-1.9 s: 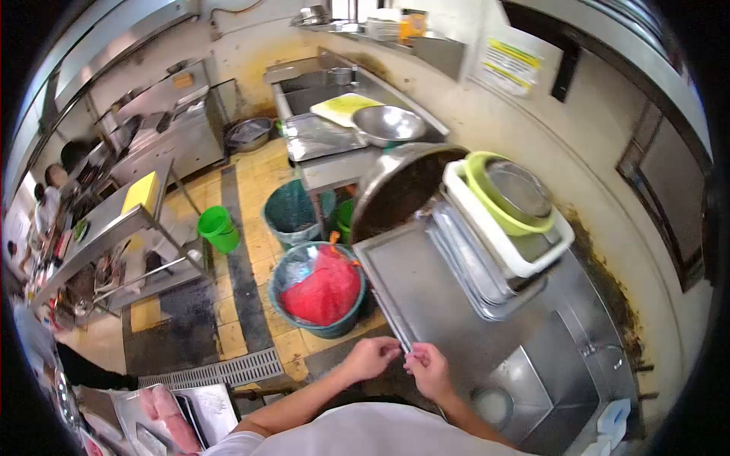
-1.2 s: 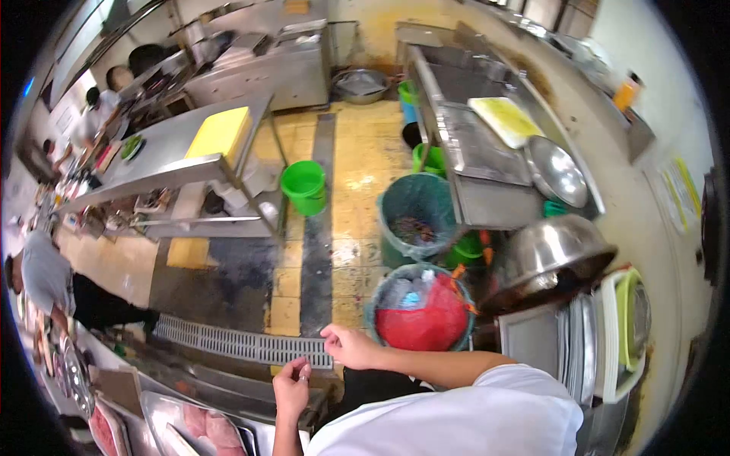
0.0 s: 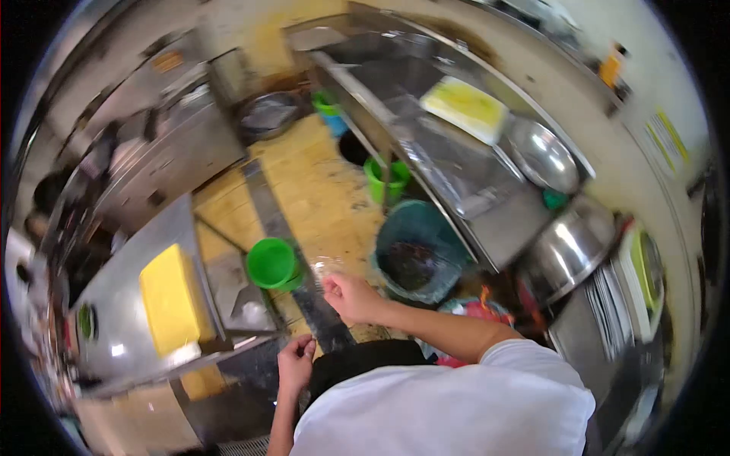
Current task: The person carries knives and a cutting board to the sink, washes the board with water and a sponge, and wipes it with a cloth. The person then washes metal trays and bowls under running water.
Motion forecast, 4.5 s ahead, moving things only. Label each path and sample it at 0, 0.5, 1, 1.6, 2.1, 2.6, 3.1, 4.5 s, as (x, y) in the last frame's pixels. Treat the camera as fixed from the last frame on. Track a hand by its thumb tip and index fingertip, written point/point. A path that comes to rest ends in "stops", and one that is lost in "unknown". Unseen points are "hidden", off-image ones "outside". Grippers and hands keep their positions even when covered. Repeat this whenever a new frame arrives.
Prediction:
green scrub brush: (554, 199) (554, 199) (561, 213) (505, 194) (457, 105) (459, 91) (464, 98) (452, 74)
left hand: (313, 344)/(309, 338) (383, 257)/(385, 252) (376, 206)/(375, 207) (382, 146)/(385, 148) (391, 102)/(394, 105) (415, 70)/(410, 77) (444, 55)/(443, 58) (428, 74)/(425, 86)
right hand: (329, 295)/(327, 286) (498, 226)/(509, 225) (537, 207)/(539, 209) (500, 192)/(508, 198) (451, 102)/(465, 108) (448, 90)/(466, 96) (455, 98)/(472, 101) (450, 78)/(462, 79)

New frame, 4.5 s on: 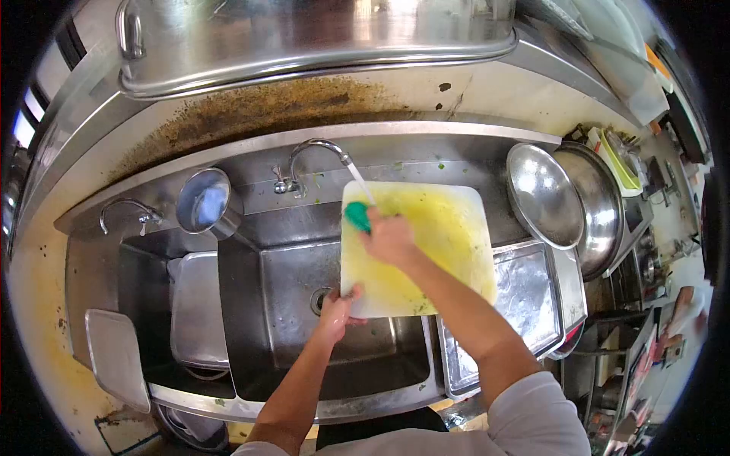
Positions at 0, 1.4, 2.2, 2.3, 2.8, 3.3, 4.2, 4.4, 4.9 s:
yellow-stained white cutting board: (415, 249) (385, 225) (388, 226) (384, 227) (386, 231) (385, 219) (389, 232) stops
green scrub brush: (360, 218) (433, 309) (397, 263) (461, 223) (361, 184) (176, 216) (363, 183) (369, 204) (391, 182)
shiny rectangular metal tray: (511, 308) (501, 318) (536, 295) stops
left hand: (358, 283)/(359, 290) (324, 256)/(326, 261) (326, 260)/(330, 272) (325, 263)/(330, 272) (334, 269)/(334, 277) (346, 281)/(343, 269) (329, 255)/(334, 269) stops
right hand: (370, 230)/(382, 206) (428, 320)/(444, 308) (400, 272)/(420, 262) (451, 230)/(470, 229) (366, 200)/(376, 187) (194, 215)/(197, 207) (360, 194)/(379, 194) (366, 213)/(386, 202) (381, 193)/(397, 188)

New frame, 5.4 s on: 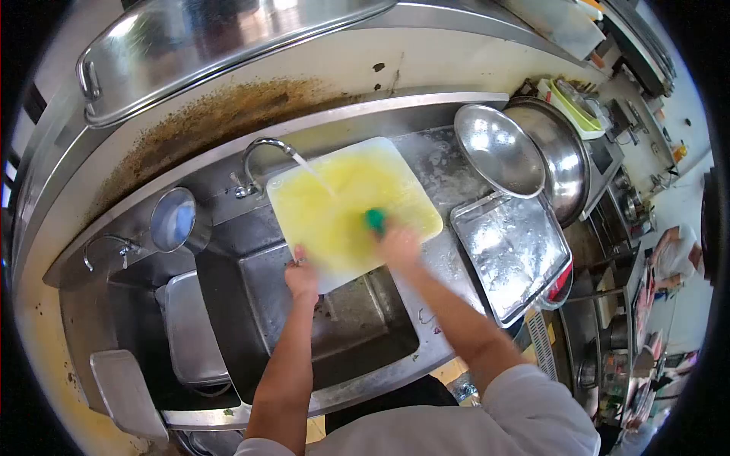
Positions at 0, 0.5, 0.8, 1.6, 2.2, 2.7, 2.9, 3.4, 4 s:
yellow-stained white cutting board: (351, 211) (352, 209) (353, 205) (351, 216) (344, 218) (348, 218) (351, 215) (351, 217) (345, 228)
green scrub brush: (376, 222) (335, 276) (321, 285) (309, 174) (343, 154) (397, 168) (332, 239) (391, 235) (363, 147)
left hand: (296, 245)/(309, 259) (295, 241)/(306, 262) (286, 230)/(295, 251) (302, 252)/(306, 273) (297, 253)/(302, 274) (296, 254)/(303, 273) (295, 253)/(301, 272) (296, 253)/(300, 272) (300, 268)/(302, 287)
right hand: (371, 231)/(391, 227) (347, 276)/(365, 272) (327, 297)/(338, 289) (314, 188)/(322, 179) (342, 163)/(355, 161) (382, 187)/(398, 181) (342, 242)/(358, 224) (388, 246)/(408, 233) (357, 155)/(372, 153)

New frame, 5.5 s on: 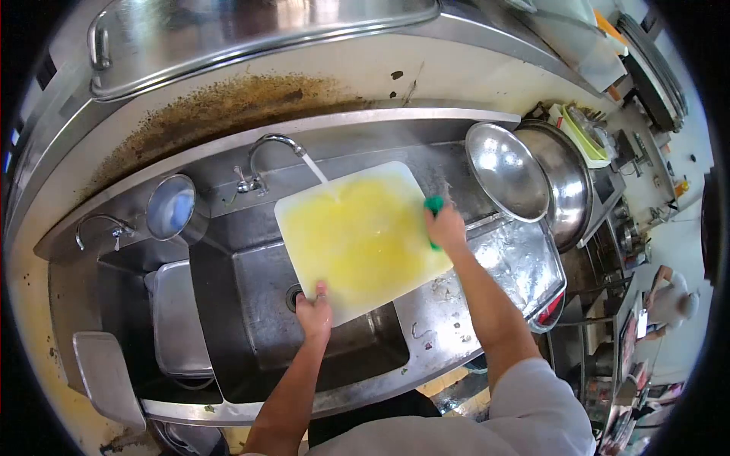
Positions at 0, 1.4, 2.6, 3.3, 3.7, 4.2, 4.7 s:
yellow-stained white cutting board: (363, 241) (351, 227) (364, 227) (365, 228) (365, 228) (328, 245) (337, 232)
green scrub brush: (435, 212) (176, 211) stops
left hand: (321, 283)/(316, 287) (307, 285)/(306, 279) (309, 256)/(298, 246) (350, 206)/(346, 182) (315, 248)/(315, 250) (286, 273)/(289, 274) (284, 252)/(293, 261)
right hand: (427, 210)/(445, 212) (191, 201)/(194, 203) (309, 199)/(316, 176) (372, 229)/(379, 202) (290, 207)/(296, 184) (343, 183)/(354, 169) (407, 247)/(410, 226)

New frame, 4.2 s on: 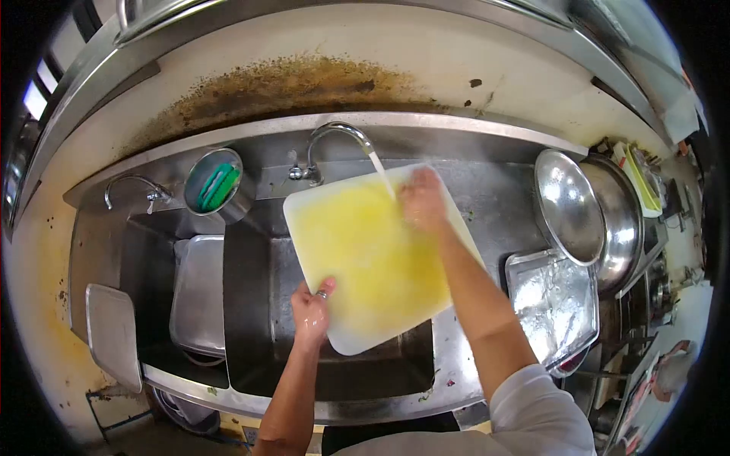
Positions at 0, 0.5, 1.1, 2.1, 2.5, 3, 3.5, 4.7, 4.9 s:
yellow-stained white cutting board: (379, 254) (390, 241) (382, 245) (417, 253) (404, 267) (353, 275) (323, 294) (454, 239) (446, 244)
left hand: (328, 277)/(330, 277) (329, 252)/(337, 262) (321, 264)/(327, 270) (360, 236)/(371, 245) (430, 193)/(414, 198) (337, 259)/(339, 251) (280, 303)/(286, 286) (390, 154)/(379, 176) (395, 179)/(392, 184)
right hand: (405, 189)/(418, 176) (460, 271)/(467, 249) (420, 274)/(422, 244) (451, 289)/(458, 271) (410, 280)/(422, 269) (401, 176)/(385, 178) (359, 214)/(373, 203) (552, 228)/(532, 231) (558, 235)/(531, 240)

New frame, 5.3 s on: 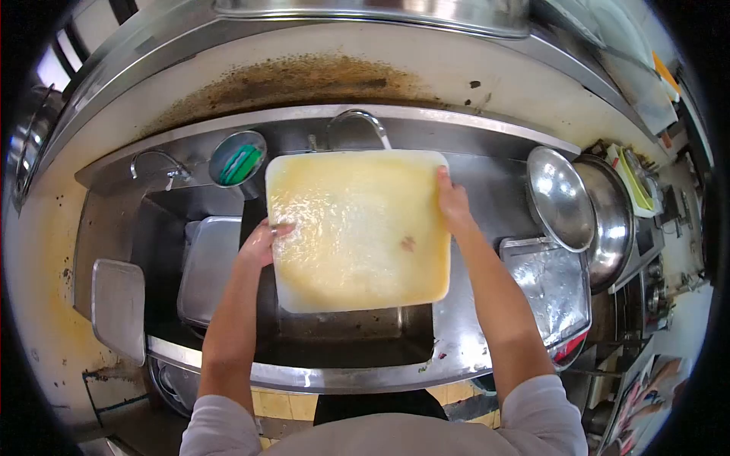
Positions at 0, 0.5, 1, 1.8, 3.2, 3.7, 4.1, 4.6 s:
yellow-stained white cutting board: (359, 230) (313, 249) (290, 275) (304, 334) hidden hidden hidden outside
chrome faucet handle: (313, 142) (313, 142) (303, 141) (287, 194) hidden hidden hidden hidden
left hand: (292, 226)/(296, 218) (276, 303)/(280, 288) (279, 311)/(282, 297) (333, 406)/(339, 388) outside outside unknown
right hand: (441, 168)/(437, 189) (397, 157)/(389, 161) (302, 152)/(301, 141) (365, 279)/(344, 260) unknown

